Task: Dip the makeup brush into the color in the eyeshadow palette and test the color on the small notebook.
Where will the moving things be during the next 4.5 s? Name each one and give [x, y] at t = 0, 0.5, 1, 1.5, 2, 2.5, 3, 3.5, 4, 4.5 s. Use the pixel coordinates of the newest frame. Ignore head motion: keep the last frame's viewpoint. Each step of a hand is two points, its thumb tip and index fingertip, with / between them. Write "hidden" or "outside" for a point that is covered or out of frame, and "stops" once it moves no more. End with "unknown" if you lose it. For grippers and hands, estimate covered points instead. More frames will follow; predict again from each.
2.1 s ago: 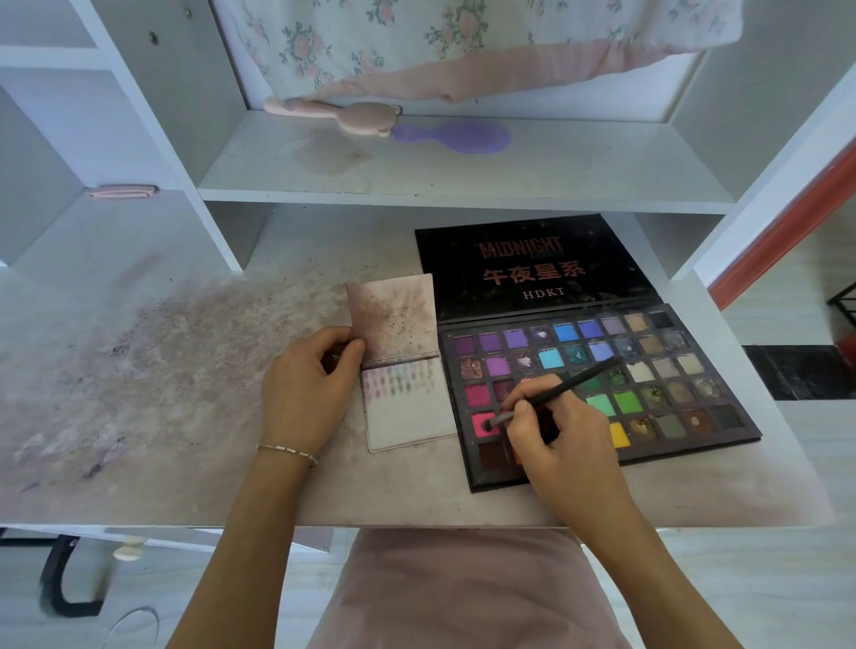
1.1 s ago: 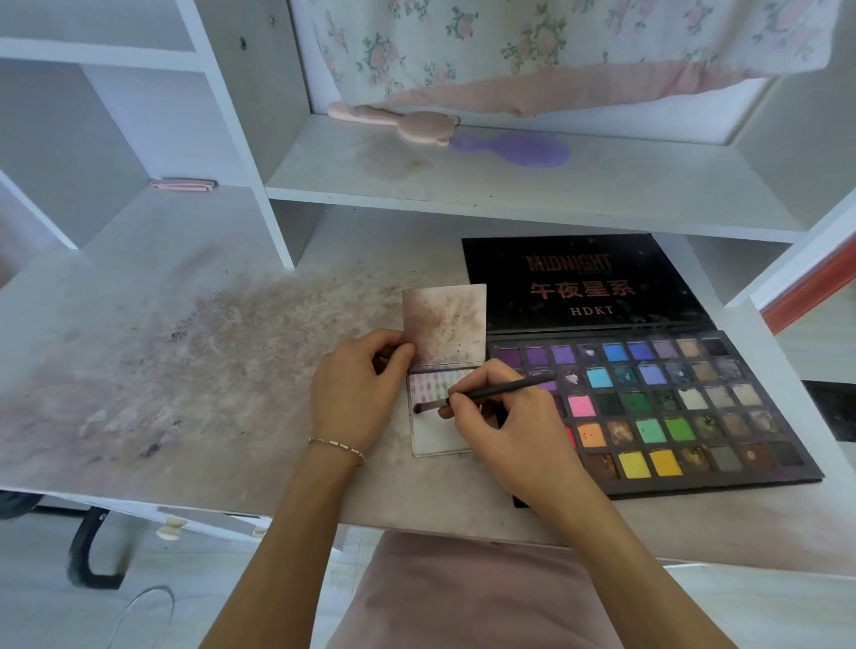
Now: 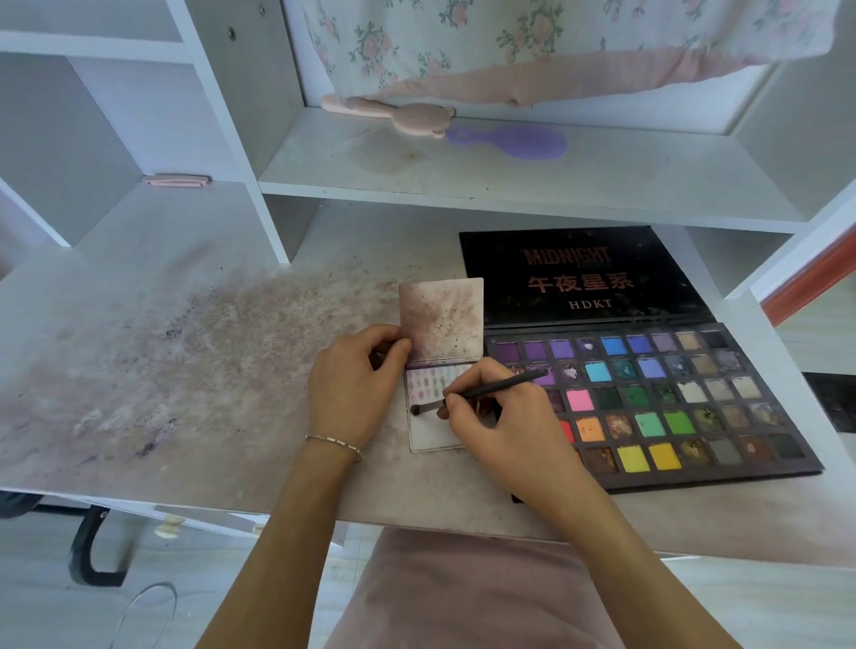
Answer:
black makeup brush: [480, 389] [480, 389] [569, 378] [667, 399] [651, 406] [646, 409] [593, 390] [495, 383] [487, 388] [487, 385]
right hand: [442, 397]/[443, 402] [441, 396]/[443, 400] [520, 370]/[507, 358] [614, 398]/[600, 404] [599, 409]/[591, 420] [594, 411]/[589, 421] [544, 397]/[534, 406] [455, 387]/[459, 391] [449, 394]/[455, 398] [449, 391]/[453, 396]

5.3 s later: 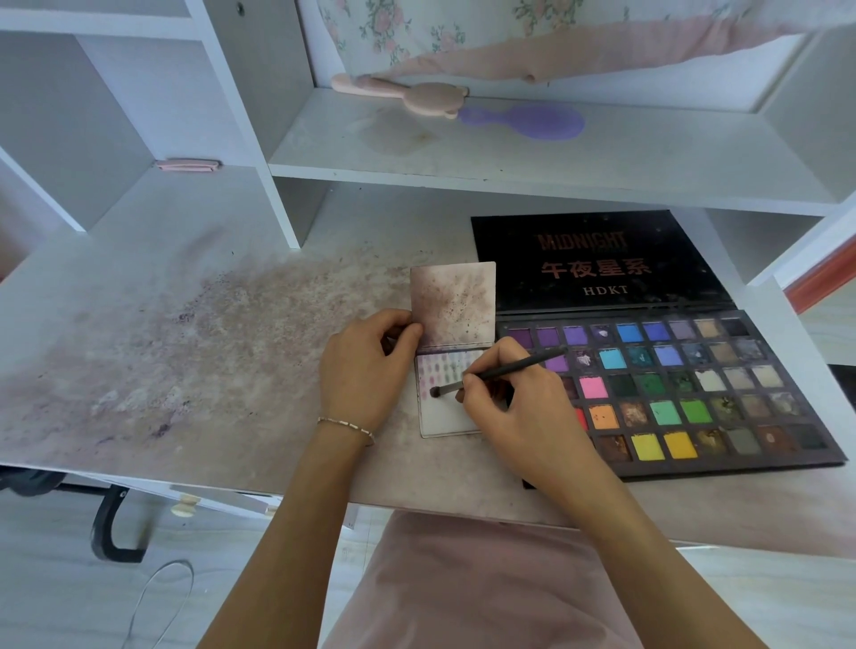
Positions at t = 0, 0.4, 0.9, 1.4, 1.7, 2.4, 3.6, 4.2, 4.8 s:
black makeup brush: [498, 371] [529, 360] [719, 379] [705, 401] [702, 401] [680, 403] [509, 375] stops
right hand: [460, 377]/[465, 382] [482, 356]/[471, 350] [649, 370]/[642, 374] [640, 402]/[637, 408] [637, 403]/[632, 407] [626, 406]/[612, 407] [467, 380]/[469, 385] stops

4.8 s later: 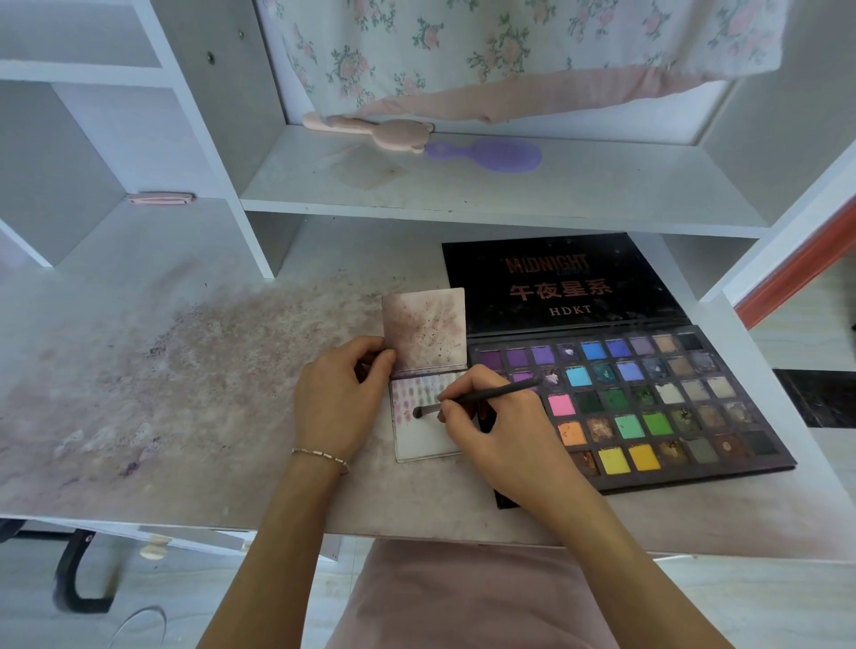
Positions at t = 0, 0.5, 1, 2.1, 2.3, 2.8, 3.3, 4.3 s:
black makeup brush: [477, 396] [543, 391] [697, 396] [679, 406] [690, 406] [515, 390] [492, 395] [488, 399]
right hand: [438, 402]/[438, 404] [492, 383]/[476, 372] [635, 388]/[627, 404] [625, 411]/[621, 418] [631, 406]/[624, 412] [468, 393]/[468, 397] [451, 401]/[450, 404] [449, 406]/[448, 407]

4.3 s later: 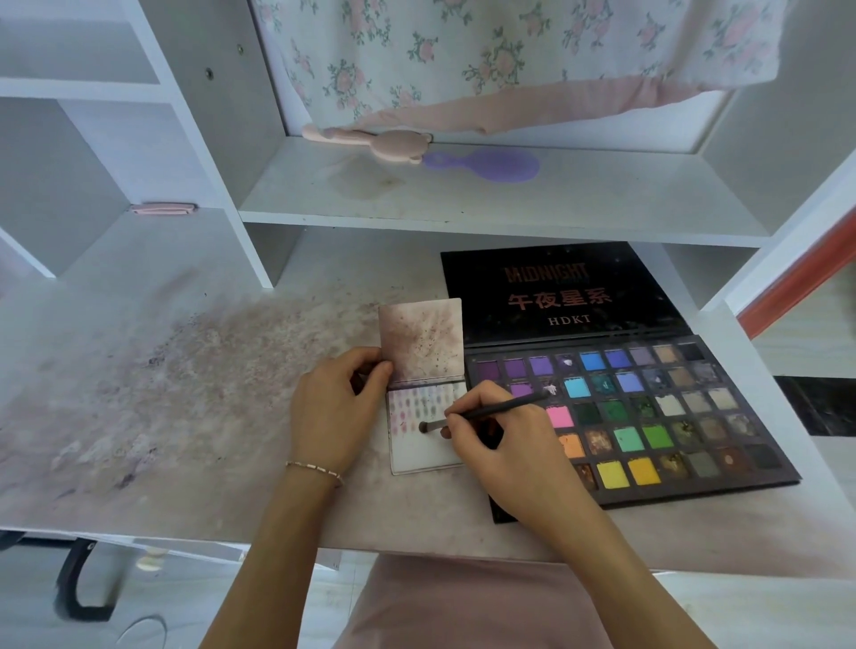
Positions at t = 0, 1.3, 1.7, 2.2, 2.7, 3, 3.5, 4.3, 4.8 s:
black makeup brush: [484, 411] [621, 406] [731, 441] [728, 455] [729, 456] [732, 456] [700, 446] [499, 400] [495, 404]
right hand: [445, 418]/[444, 419] [562, 390]/[544, 388] [653, 421]/[659, 418] [654, 443]/[662, 443] [652, 446]/[662, 449] [655, 447]/[662, 448] [624, 431]/[629, 431] [463, 404]/[463, 406] [459, 408]/[462, 409]

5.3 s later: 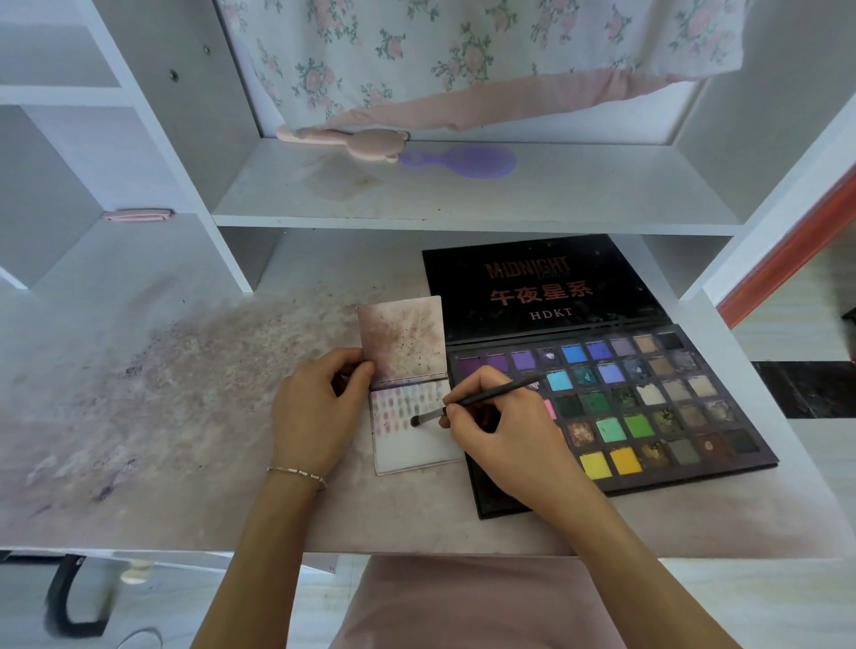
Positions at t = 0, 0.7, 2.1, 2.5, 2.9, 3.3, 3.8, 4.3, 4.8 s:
black makeup brush: [475, 399] [476, 399] [756, 419] [744, 416] [736, 417] [707, 419] [507, 389] [485, 395] [483, 396]
right hand: [441, 404]/[443, 404] [442, 404]/[444, 405] [697, 416]/[686, 413] [676, 414]/[674, 421] [670, 417]/[672, 420] [642, 416]/[653, 411] [469, 390]/[471, 400] [452, 399]/[449, 404] [452, 402]/[449, 405]

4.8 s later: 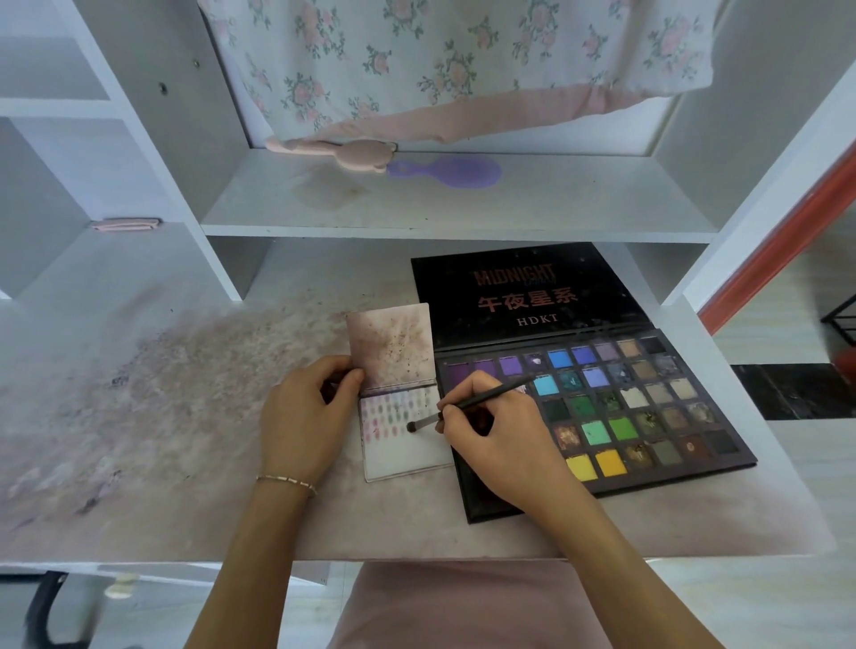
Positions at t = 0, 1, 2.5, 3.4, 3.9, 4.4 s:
black makeup brush: [471, 401] [469, 402] [751, 423] [745, 425] [595, 399] [484, 399]
right hand: [440, 407]/[437, 410] [439, 407]/[439, 410] [695, 417]/[682, 415] [685, 415]/[679, 414] [545, 400]/[540, 404] [447, 402]/[442, 407]

